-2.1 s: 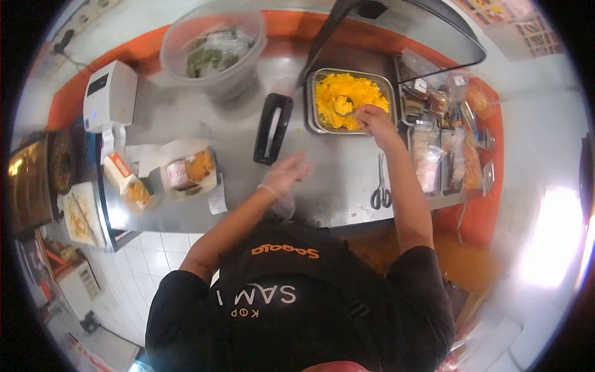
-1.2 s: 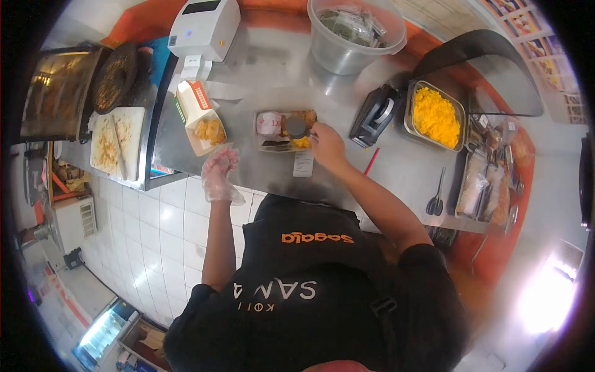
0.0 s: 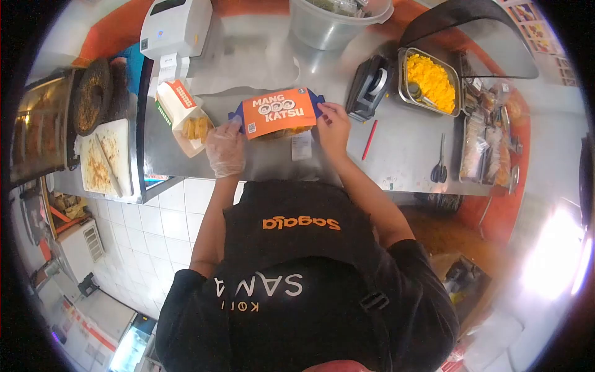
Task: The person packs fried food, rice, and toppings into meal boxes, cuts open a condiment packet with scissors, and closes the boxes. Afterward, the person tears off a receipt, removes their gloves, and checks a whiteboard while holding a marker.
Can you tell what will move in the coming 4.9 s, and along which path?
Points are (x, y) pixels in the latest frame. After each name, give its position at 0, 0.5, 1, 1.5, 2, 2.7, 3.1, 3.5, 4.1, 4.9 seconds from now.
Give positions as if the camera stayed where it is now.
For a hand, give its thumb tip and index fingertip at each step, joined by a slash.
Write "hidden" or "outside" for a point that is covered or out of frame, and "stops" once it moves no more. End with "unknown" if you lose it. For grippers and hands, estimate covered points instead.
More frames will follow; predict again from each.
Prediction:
red pen: (369, 139) (370, 133) (320, 157) (316, 163) (321, 165) (334, 125) stops
left hand: (239, 134)/(239, 122) (277, 165)/(286, 154) (295, 161)/(297, 139) (294, 164)/(296, 137) (293, 163)/(296, 137) (244, 141)/(237, 125) (244, 131)/(240, 125) (246, 120)/(242, 125) (250, 129)/(243, 109) (263, 144)/(252, 115)
right hand: (321, 118)/(319, 105) (361, 143)/(369, 146) (313, 154)/(312, 152) (309, 159)/(309, 155) (313, 162)/(313, 159) (335, 119)/(340, 107) (312, 116)/(315, 110) (307, 117)/(318, 114) (304, 131)/(308, 108) (299, 145)/(300, 115)

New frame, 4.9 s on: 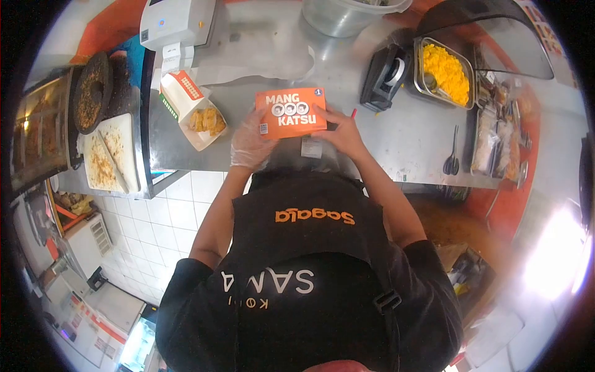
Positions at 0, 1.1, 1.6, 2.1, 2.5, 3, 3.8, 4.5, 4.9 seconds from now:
orange Mang Katsu meal box: (291, 113) (292, 109) (305, 107) (304, 105) (305, 105) (297, 101) (289, 113) stops
left hand: (277, 136)/(265, 106) (271, 139)/(276, 117) (298, 129)/(312, 100) (298, 125)/(313, 92) (302, 129)/(300, 83) (306, 123)/(294, 80) (268, 117)/(252, 96) (278, 120)/(264, 99) (284, 122)/(270, 100)
right hand: (315, 137)/(316, 106) (318, 133)/(312, 116) (374, 111)/(382, 102) (380, 109)/(384, 110) (340, 114)/(340, 112) (309, 118)/(336, 106) (504, 127)/(507, 126) (503, 117)/(502, 115) (505, 117)/(505, 117)

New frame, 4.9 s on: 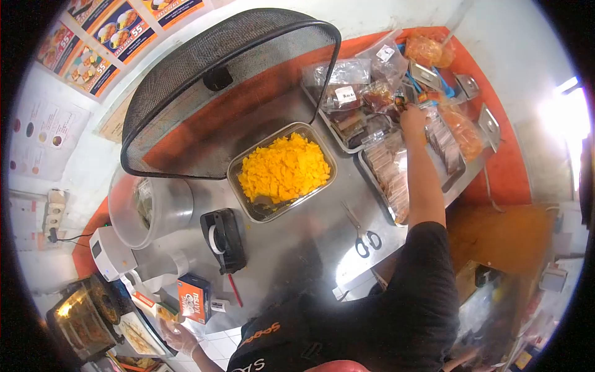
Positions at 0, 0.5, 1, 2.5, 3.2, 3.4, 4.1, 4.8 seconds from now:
small white and green clamshell box: (156, 308) (156, 308) (156, 308) (173, 319) (182, 315) (184, 328) (193, 336) (180, 338)
small condiment packet: (403, 103) (406, 107) (171, 319) hidden hidden hidden hidden hidden
left hand: (173, 325)/(159, 319) (171, 325)/(160, 324) (144, 325)/(144, 322) (165, 327)/(160, 321) (177, 316)/(171, 311) (165, 330)/(167, 325) (174, 333)/(176, 329) (162, 334)/(166, 329)
right hand: (406, 112)/(408, 110) (410, 111)/(408, 107) (171, 318)/(172, 312) (164, 321)/(165, 311) (165, 317)/(164, 311) (165, 325)/(166, 323) (209, 284)/(215, 281) (237, 273)/(242, 272)

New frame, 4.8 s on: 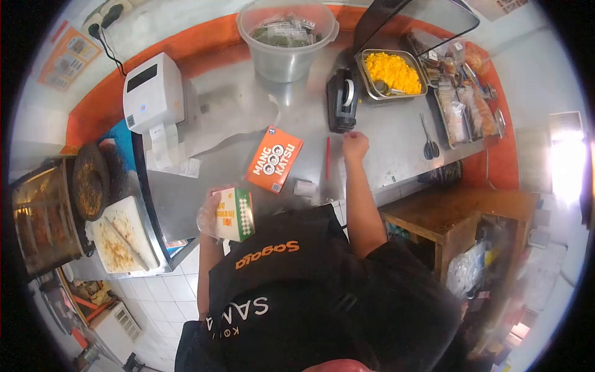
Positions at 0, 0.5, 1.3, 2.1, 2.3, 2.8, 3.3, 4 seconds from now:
orange Mang Katsu meal box: (274, 160) (274, 160) (274, 160) (280, 154) (287, 149) (279, 163) (429, 207) (456, 246)
small white and green clamshell box: (232, 214) (226, 234) (234, 206) (244, 161) (276, 157) (278, 162) (430, 217) (461, 250)
black mesh food cover: (414, 23) (414, 23) (414, 23) (414, 23) (414, 23) (414, 23) (414, 23) (406, 13)
left hand: (217, 195)/(223, 192) (220, 226)/(229, 215) (237, 194)/(230, 181) (225, 146)/(220, 145) (257, 146)/(250, 149) (267, 160)/(270, 156) (415, 215)/(423, 190) (457, 55)/(464, 38)
right hand: (346, 133)/(349, 134) (235, 224)/(243, 211) (255, 200)/(255, 183) (284, 168)/(291, 163) (292, 166)/(293, 162) (283, 165)/(299, 160) (433, 226)/(428, 212) (464, 259)/(458, 256)

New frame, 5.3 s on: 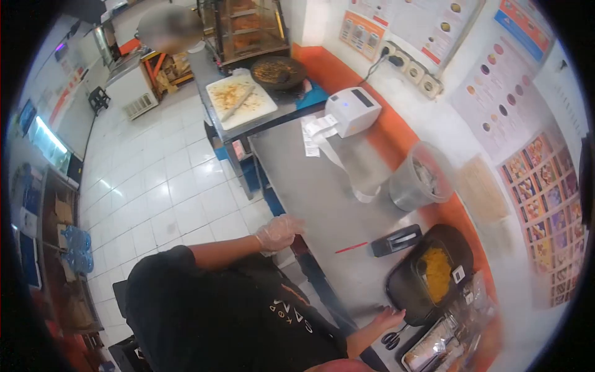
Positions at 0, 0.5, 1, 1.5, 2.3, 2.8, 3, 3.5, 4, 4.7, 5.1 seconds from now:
long white receipt label strip: (333, 155) (333, 155) (333, 155) (324, 138) (330, 154) (320, 158) (320, 155) (319, 160) (262, 225) (317, 334) (347, 334)
left hand: (293, 239)/(305, 234) (223, 222)/(233, 211) (163, 190)/(166, 181) (216, 144)/(222, 136) (286, 124)/(292, 117) (316, 142)/(323, 136) (314, 142)/(322, 138) (298, 165)/(309, 164) (279, 207)/(285, 213) (302, 328)/(309, 329) (360, 340)/(376, 339)
right hand: (405, 311)/(403, 306) (292, 232)/(295, 227) (277, 171)/(276, 171) (336, 125)/(333, 130) (341, 144)/(340, 149) (318, 149)/(322, 150) (315, 145)/(326, 144) (305, 152)/(315, 149) (261, 216)/(285, 212) (325, 341)/(335, 345) (351, 341)/(356, 336)

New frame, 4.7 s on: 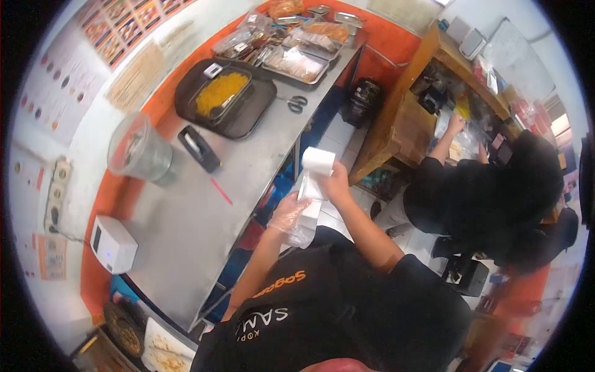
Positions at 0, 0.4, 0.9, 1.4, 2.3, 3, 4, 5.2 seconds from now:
long white receipt label strip: (313, 181) (306, 137) (330, 92) (374, 75) hidden hidden hidden hidden
left hand: (310, 202)/(309, 194) (300, 138)/(292, 124) (329, 97)/(324, 93) (301, 98)/(299, 95) (274, 159)/(266, 159) (285, 297)/(276, 299) outside unknown
right hand: (312, 173)/(312, 161) (304, 146)/(299, 143) (334, 101)/(334, 96) (374, 84)/(375, 84) (369, 94)/(370, 95) (276, 194)/(273, 198) outside outside

